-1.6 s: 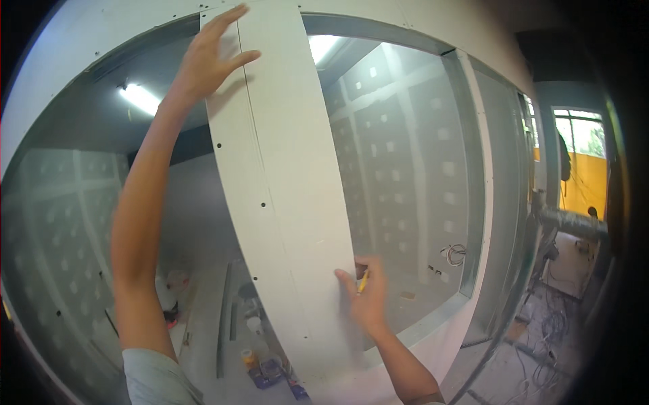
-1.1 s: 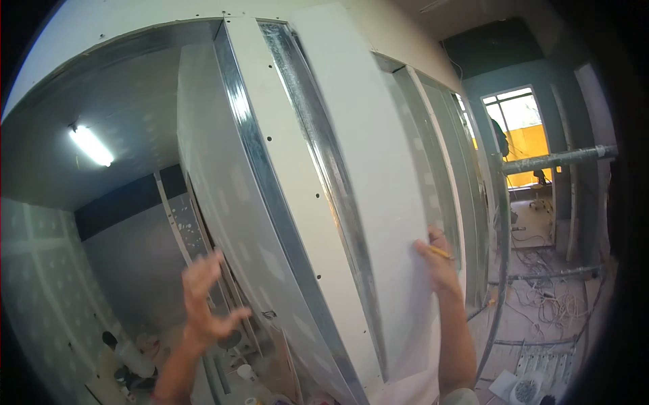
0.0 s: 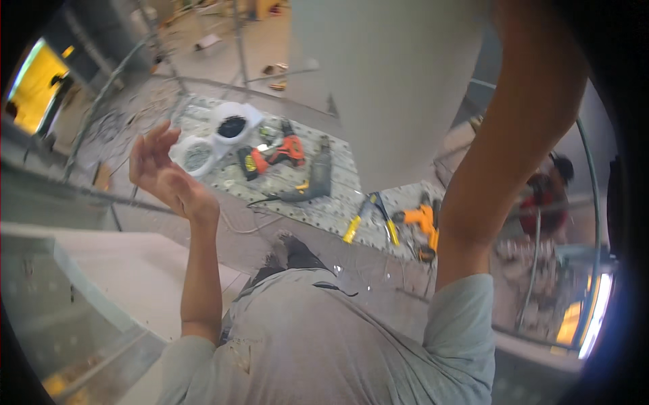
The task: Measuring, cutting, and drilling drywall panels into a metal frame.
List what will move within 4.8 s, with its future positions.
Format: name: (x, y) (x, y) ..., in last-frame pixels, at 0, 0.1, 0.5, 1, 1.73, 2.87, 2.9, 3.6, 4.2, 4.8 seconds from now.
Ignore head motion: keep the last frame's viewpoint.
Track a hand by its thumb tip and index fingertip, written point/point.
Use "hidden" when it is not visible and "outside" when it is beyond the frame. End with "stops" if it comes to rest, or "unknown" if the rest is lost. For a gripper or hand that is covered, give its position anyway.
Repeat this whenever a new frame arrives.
long white drywall strip: hidden hidden (389, 217) (418, 250) (421, 232) stops
yellow pencil: hidden hidden (433, 295) (456, 253) (452, 226) (383, 256) (381, 254) (404, 258) (397, 244) (390, 231)
combination square with steel ruler: hidden hidden hidden hidden hidden hidden hidden (231, 128) (371, 195) (386, 187)
left hand: (163, 178)/(136, 144) (198, 151)/(176, 115) (312, 173)/(310, 154) (323, 178)/(326, 180) (345, 221)/(349, 223) (252, 146)/(247, 150) (247, 143)/(239, 144) (258, 106)/(246, 98) (390, 223)/(391, 206) (387, 189)/(401, 168)

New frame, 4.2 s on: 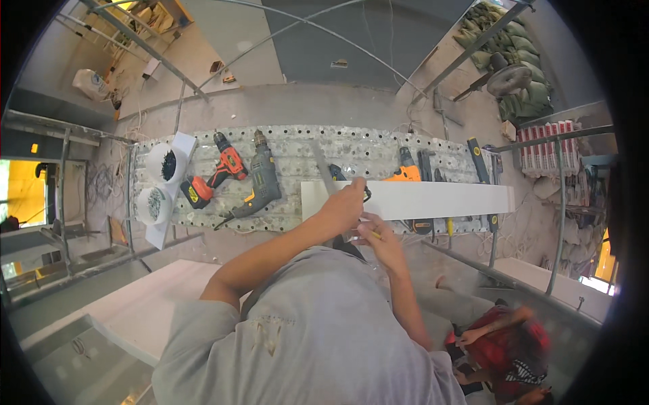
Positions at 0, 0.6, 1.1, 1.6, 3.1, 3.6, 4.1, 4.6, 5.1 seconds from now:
yellow pencil: (373, 234) (359, 222) (338, 240) (340, 245) (343, 248) (354, 197) (321, 172) (316, 181) (316, 178)
combination square with steel ruler: (330, 182) (337, 173) (323, 202) (325, 209) (323, 213) (325, 212) (329, 214) stops
left hand: (361, 209)/(358, 188) (335, 178)/(345, 147) (315, 191)/(310, 182) (324, 195)/(317, 179) (324, 197)/(320, 190) (325, 196)/(324, 189) (329, 197)/(325, 191) (327, 196)/(324, 192) (329, 197)/(319, 190)
right hand: (360, 226)/(359, 214) (336, 220)/(343, 203) (324, 239)/(330, 226) (326, 245)/(330, 233) (329, 245)/(331, 236) (349, 198)/(347, 193) (320, 181)/(320, 177) (319, 191)/(319, 186) (320, 185)/(318, 180)

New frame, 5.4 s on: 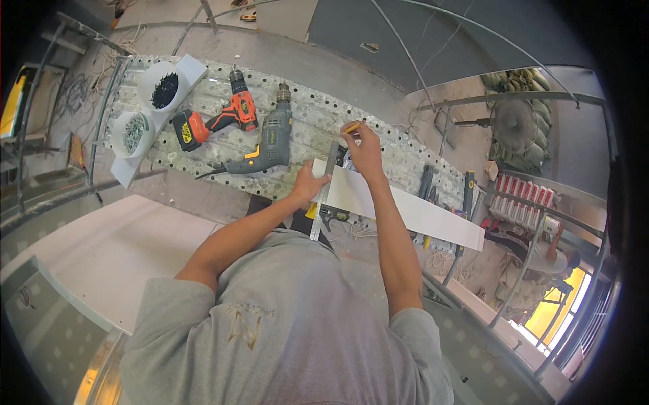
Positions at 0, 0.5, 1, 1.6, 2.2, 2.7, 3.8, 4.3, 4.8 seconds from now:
long white drywall strip: (406, 209) (403, 208) (407, 208) (413, 209) (422, 212) (416, 210) stops
yellow pencil: (353, 128) (356, 214) (332, 236) (307, 204) (336, 198) (359, 194) (373, 200) (373, 204) (378, 205)
combination square with steel ruler: (323, 192) (322, 192) (327, 191) (342, 183) (338, 189) (310, 176) (323, 189) stops
left hand: (329, 177)/(319, 166) (328, 178)/(319, 166) (328, 173)/(322, 162) (319, 182)/(318, 159) (264, 183)/(307, 169) (276, 197)/(302, 177) (308, 183)/(304, 188) (308, 191)/(303, 191) (304, 189)/(305, 192)
right hand: (344, 135)/(345, 131) (354, 202)/(358, 201) (319, 231)/(321, 221) (317, 195)/(305, 196) (377, 189)/(377, 176) (349, 199)/(349, 184) (366, 205)/(361, 193) (369, 207)/(362, 196) (371, 208)/(367, 198)

